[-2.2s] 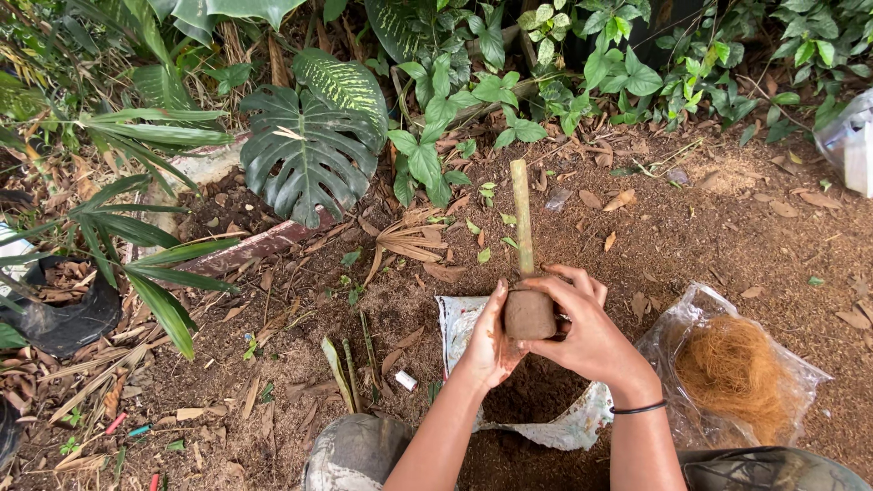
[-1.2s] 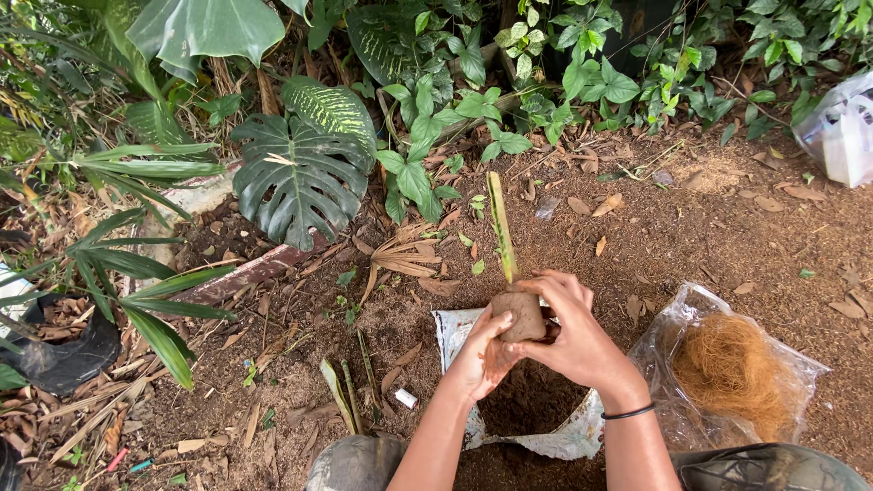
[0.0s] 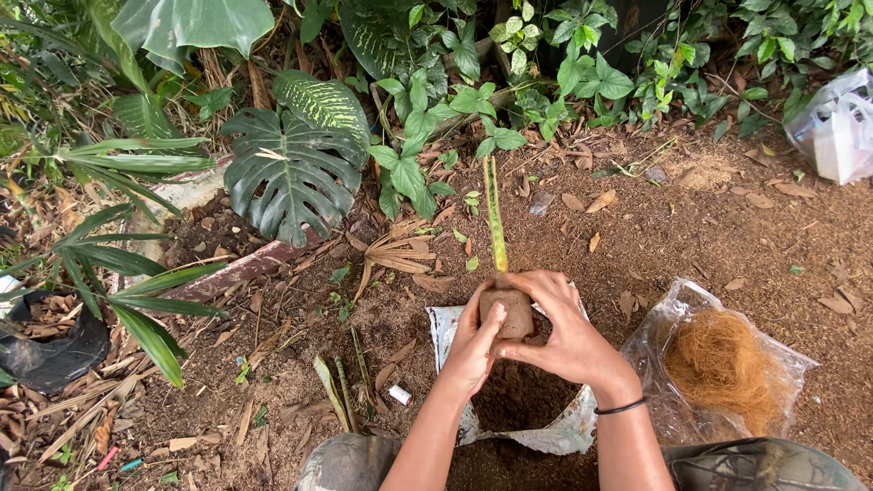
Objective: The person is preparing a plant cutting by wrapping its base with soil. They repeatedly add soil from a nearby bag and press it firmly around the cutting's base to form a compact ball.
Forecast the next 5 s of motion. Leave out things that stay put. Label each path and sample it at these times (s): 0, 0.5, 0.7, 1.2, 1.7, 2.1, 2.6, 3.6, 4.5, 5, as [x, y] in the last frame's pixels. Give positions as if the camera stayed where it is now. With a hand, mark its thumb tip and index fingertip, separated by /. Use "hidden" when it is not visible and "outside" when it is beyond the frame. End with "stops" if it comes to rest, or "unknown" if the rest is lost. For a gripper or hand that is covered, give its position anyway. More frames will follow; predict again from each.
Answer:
left hand: [501, 305]/[501, 280] [506, 312]/[494, 275] [499, 310]/[492, 275] [492, 307]/[486, 272] [483, 295]/[496, 275] [484, 314]/[483, 272] [475, 293]/[493, 270] [484, 295]/[501, 273] [502, 321]/[487, 275] [503, 318]/[480, 272]

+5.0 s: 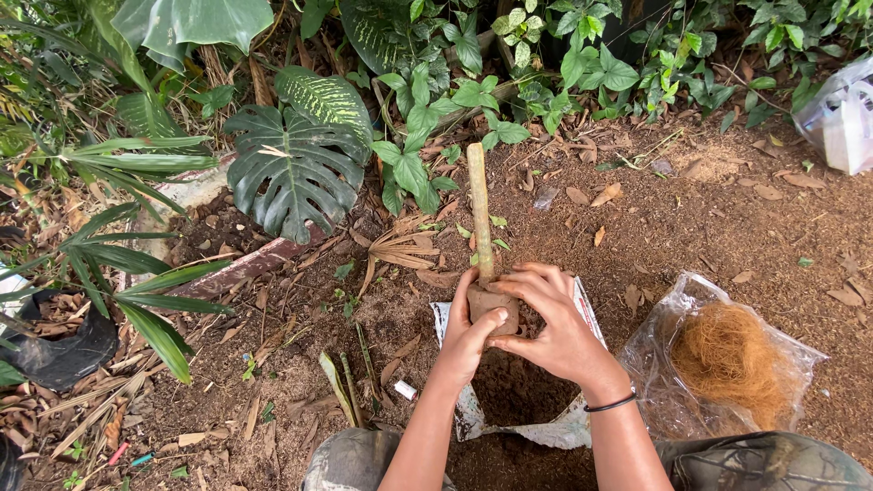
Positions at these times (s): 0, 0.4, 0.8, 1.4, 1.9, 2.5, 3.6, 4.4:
left hand: [504, 312]/[480, 267] [489, 303]/[482, 261] [507, 313]/[493, 266] [479, 297]/[496, 272] [475, 295]/[502, 272] [454, 283]/[492, 265] [472, 286]/[489, 263] [479, 283]/[486, 262]

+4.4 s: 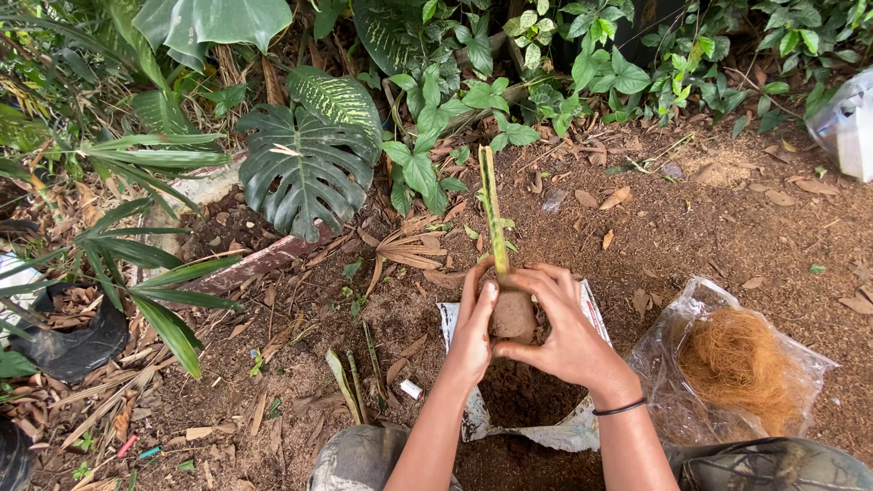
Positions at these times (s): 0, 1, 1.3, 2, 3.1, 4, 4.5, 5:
left hand: [489, 282]/[496, 261] [486, 282]/[513, 268] [485, 278]/[498, 258] [496, 292]/[503, 266] [472, 280]/[504, 269] [489, 277]/[514, 264] stops
right hand: [496, 359]/[507, 285] [501, 357]/[507, 287] [495, 351]/[504, 287] [507, 354]/[515, 283] [504, 347]/[508, 285] [520, 396]/[524, 367] [516, 400]/[513, 370] [523, 385]/[520, 367]

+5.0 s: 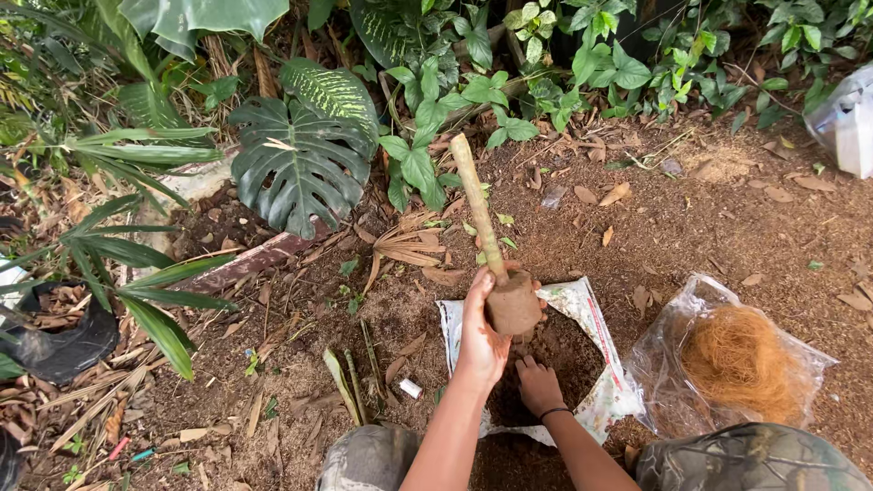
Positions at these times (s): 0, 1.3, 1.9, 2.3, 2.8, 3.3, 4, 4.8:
plant cutting with soil ball: [509, 292] [503, 291] [506, 289] [502, 270] [506, 276] [513, 280] [513, 291] [485, 283]
small clump of soil: hidden hidden [544, 367] [547, 328] [545, 293] [537, 297] hidden hidden
left hand: [488, 278]/[513, 268] [483, 278]/[505, 266] [485, 275]/[511, 265] [486, 277]/[490, 247] [472, 272]/[495, 248] [519, 284]/[507, 251] [521, 309]/[512, 266] [488, 293]/[484, 252]
right hand: [522, 384]/[518, 366] [528, 376]/[538, 371] [536, 375]/[543, 365] [539, 323]/[538, 321] [555, 304]/[554, 277] [535, 308]/[538, 294] [557, 294]/[558, 267] [571, 311]/[560, 285]

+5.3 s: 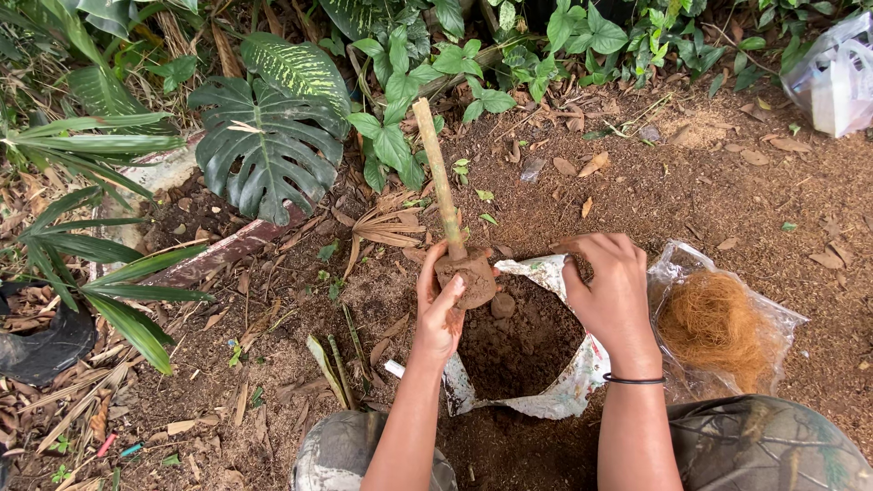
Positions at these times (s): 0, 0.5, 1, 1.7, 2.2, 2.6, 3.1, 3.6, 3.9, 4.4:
plant cutting with soil ball: [462, 267] [473, 272] [473, 276] [486, 284] [483, 301] [485, 295] [485, 298] [487, 292] [483, 288] [482, 285]
left hand: [466, 277]/[458, 237] [458, 273]/[458, 242] [486, 286]/[472, 251] [459, 268]/[461, 229] [467, 303]/[498, 247] [497, 330]/[497, 248] [490, 324]/[487, 243] [508, 325]/[495, 248] [495, 311]/[480, 245] [499, 310]/[476, 247]
right hand: [569, 263]/[559, 250] [494, 290]/[504, 256] [491, 310]/[502, 261] [480, 319]/[487, 269] [471, 345]/[474, 286] [471, 353]/[475, 283] [473, 348]/[474, 285] [476, 335]/[478, 277] [474, 333]/[477, 276] [491, 334]/[480, 267]

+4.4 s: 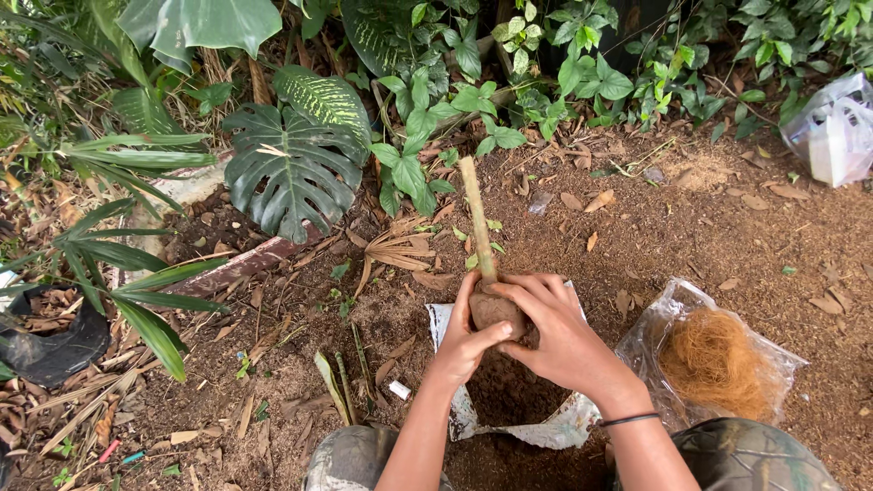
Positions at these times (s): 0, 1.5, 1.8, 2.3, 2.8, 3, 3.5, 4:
plant cutting with soil ball: [494, 303] [509, 320] stops
left hand: [509, 328]/[487, 267] [501, 323]/[501, 281] [507, 326]/[500, 280] [489, 297]/[497, 277] [520, 332]/[516, 285] [515, 317]/[514, 285] [507, 331]/[511, 283] [516, 340]/[512, 285]
right hand: [502, 351]/[493, 286] [529, 324]/[520, 303] [532, 319]/[522, 300] [499, 363]/[514, 298] [520, 348]/[520, 302] [525, 343]/[522, 301] [525, 339]/[519, 301] [534, 336]/[519, 300]

